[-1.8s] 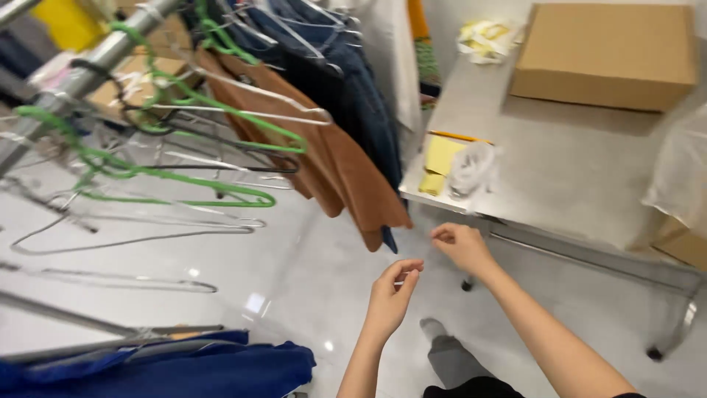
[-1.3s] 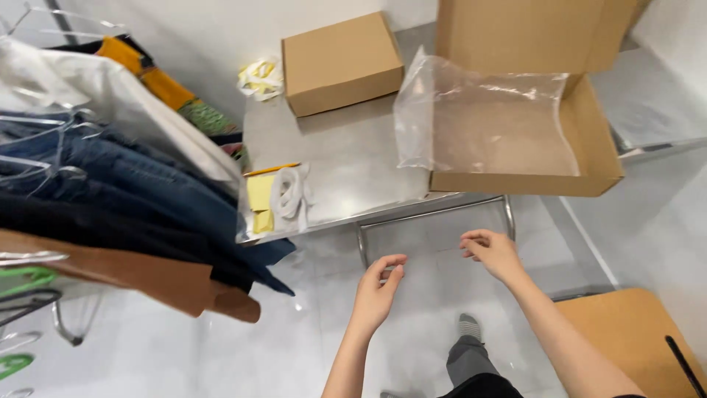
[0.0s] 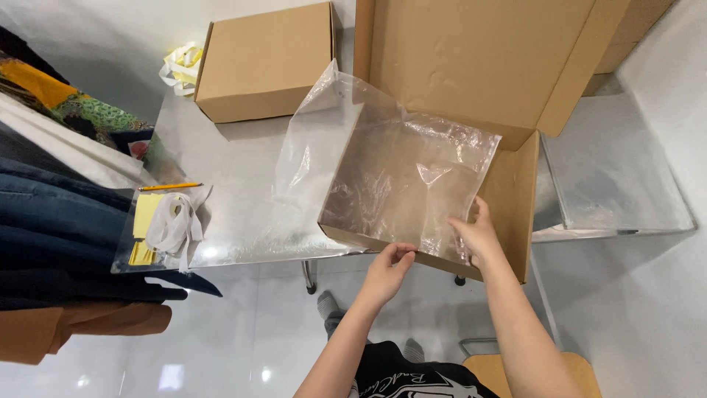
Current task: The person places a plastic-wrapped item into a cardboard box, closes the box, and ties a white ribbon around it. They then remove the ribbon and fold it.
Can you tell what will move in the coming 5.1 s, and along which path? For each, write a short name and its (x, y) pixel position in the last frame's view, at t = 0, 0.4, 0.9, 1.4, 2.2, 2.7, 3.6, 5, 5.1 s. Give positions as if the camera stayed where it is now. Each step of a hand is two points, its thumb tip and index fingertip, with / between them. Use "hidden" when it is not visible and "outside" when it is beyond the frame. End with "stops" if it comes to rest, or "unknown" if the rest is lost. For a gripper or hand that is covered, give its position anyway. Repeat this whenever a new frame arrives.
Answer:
clear plastic zip bag: (392, 171) (395, 168) (461, 211) (466, 250) (468, 255) (455, 248) (440, 252) (413, 267) (412, 268)
left hand: (413, 254)/(415, 250) (433, 236)/(453, 259) (406, 232)/(403, 209) (327, 236)/(347, 237) (321, 239)/(330, 257) (299, 264)/(311, 263) (289, 243)/(300, 232) (293, 244)/(302, 246) (301, 230)/(313, 239)
right hand: (438, 220)/(471, 197) (452, 211)/(475, 183) (535, 272)/(582, 225) (555, 300)/(546, 271) (568, 293)/(556, 268) (557, 283)/(549, 271) (565, 273)/(575, 264) (538, 247)/(538, 241) (537, 241)/(537, 240)

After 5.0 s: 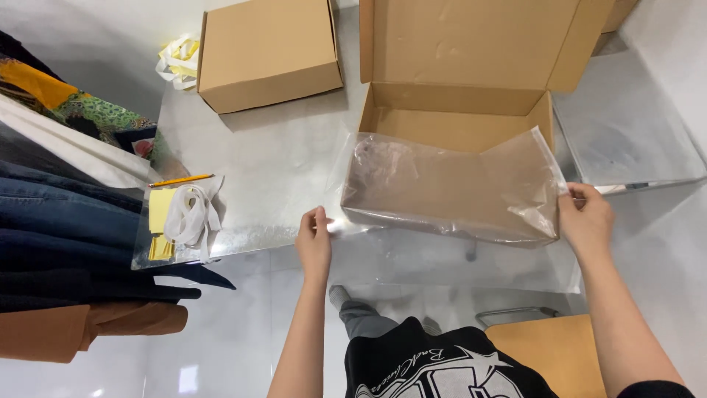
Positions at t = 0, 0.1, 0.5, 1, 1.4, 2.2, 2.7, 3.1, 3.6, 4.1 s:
clear plastic zip bag: (453, 208) (453, 209) (451, 212) (451, 195) (451, 194) (432, 179) (456, 194) (463, 208) (440, 266) (441, 288)
left hand: (319, 210)/(326, 214) (326, 194)/(338, 205) (307, 210)/(325, 227) (323, 171)/(326, 178) (317, 173)/(325, 173) (320, 94)/(321, 107) (330, 196)/(338, 193) (406, 308)/(413, 301) (470, 389)/(479, 397) outside
right hand: (563, 194)/(562, 189) (562, 187)/(562, 187) (576, 189)/(574, 180) (584, 173)/(578, 176) (561, 167)/(558, 167) (578, 178)/(575, 182) (598, 212)/(584, 214) (523, 286)/(514, 280) (488, 378)/(477, 388) outside

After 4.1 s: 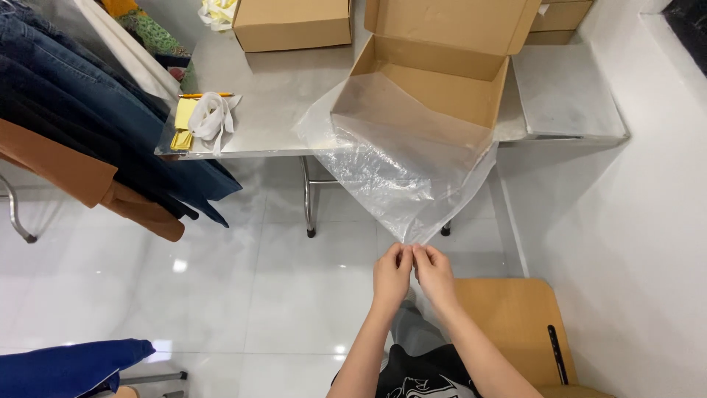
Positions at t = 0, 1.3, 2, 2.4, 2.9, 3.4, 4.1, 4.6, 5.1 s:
clear plastic zip bag: (400, 157) (394, 177) (394, 147) (388, 143) (397, 186) (397, 236) (422, 243) (409, 207) (394, 106)
left hand: (409, 249)/(411, 262) (317, 195)/(335, 201) (352, 180)/(353, 180) (337, 175)/(336, 174) (324, 201)/(329, 198) (321, 240)/(327, 240) (317, 238)/(323, 241) (306, 165)/(311, 171) (309, 71)/(310, 76)
right hand: (416, 246)/(413, 263) (498, 195)/(498, 191) (441, 133)/(447, 139) (454, 120)/(453, 126) (485, 159)/(479, 152) (501, 244)/(496, 225) (544, 212)/(539, 221) (498, 180)/(492, 168) (468, 77)/(470, 75)

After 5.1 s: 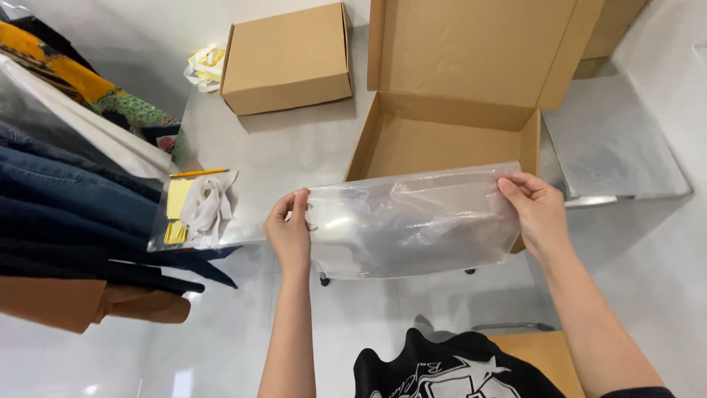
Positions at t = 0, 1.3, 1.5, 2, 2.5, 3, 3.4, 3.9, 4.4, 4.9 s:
clear plastic zip bag: (411, 223) (387, 169) (387, 170) (387, 156) (469, 151) (661, 189) (625, 138) (613, 131) (619, 132) (637, 118)
left hand: (305, 190)/(307, 193) (323, 128)/(321, 132) (322, 134)/(324, 138) (322, 151)/(323, 158) (385, 125)/(380, 132) (590, 125)/(605, 116) (620, 100)/(627, 65) (581, 136)/(575, 118) (589, 136)/(579, 119) (609, 119)/(606, 113)
right hand: (500, 181)/(501, 176) (440, 159)/(442, 166) (447, 161)/(450, 172) (441, 151)/(442, 159) (549, 172)/(546, 171) (693, 248)/(701, 248) (651, 173)/(662, 177) (635, 172)/(656, 180) (675, 175)/outside (656, 167)/outside

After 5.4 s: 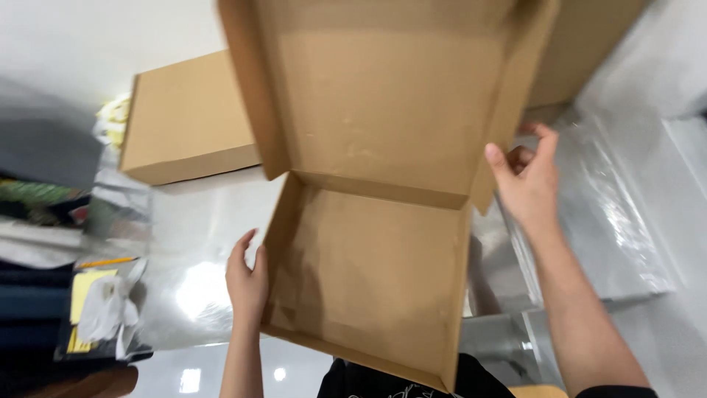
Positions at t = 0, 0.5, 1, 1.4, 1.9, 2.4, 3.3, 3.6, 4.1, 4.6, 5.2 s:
brown cardboard mailer box: (370, 260) (353, 259) (330, 244) (292, 269) (295, 262) (314, 271) (339, 266) (337, 269) (326, 260) (292, 257) (302, 255)
left hand: (261, 247)/(253, 231) (246, 269)/(249, 250) (240, 241)/(245, 220) (141, 167)/(162, 141) (135, 132)/(176, 103) (122, 208)/(189, 179) (226, 300)/(229, 275) (214, 295)/(225, 278) (142, 282)/(193, 264) (30, 276)/(111, 241) (37, 271)/(108, 226)
right hand: (493, 149)/(523, 131) (464, 170)/(465, 192) (423, 231)/(448, 200) (476, 230)/(499, 202) (447, 172)/(467, 136) (490, 295)/(451, 266) (403, 390)/(399, 376) (415, 368)/(420, 350) (463, 362)/(432, 322) (400, 348)/(416, 315) (409, 359)/(430, 306)

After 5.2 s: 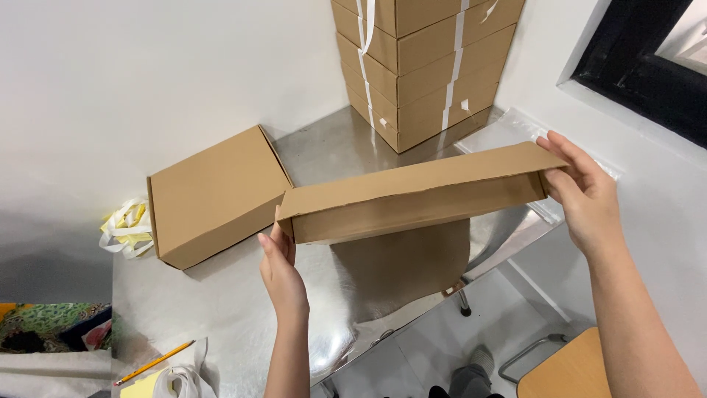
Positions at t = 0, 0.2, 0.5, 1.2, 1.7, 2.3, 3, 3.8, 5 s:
brown cardboard mailer box: (420, 196) (419, 192) (410, 183) (348, 193) (244, 196) (219, 179) (211, 178) stops
left hand: (259, 237)/(280, 209) (267, 228)/(264, 199) (296, 204)/(271, 191) (203, 257)/(196, 238) (142, 275)/(125, 277) (171, 215)/(166, 238) (264, 292)/(251, 276) (285, 328)/(279, 310) (308, 321)/(289, 303)
right hand: (552, 175)/(547, 138) (561, 157)/(546, 136) (521, 155)/(527, 140) (435, 198)/(457, 157) (291, 217)/(310, 164) (284, 195)/(282, 183) (331, 242)/(327, 231) (379, 288)/(378, 271) (382, 290)/(379, 268)

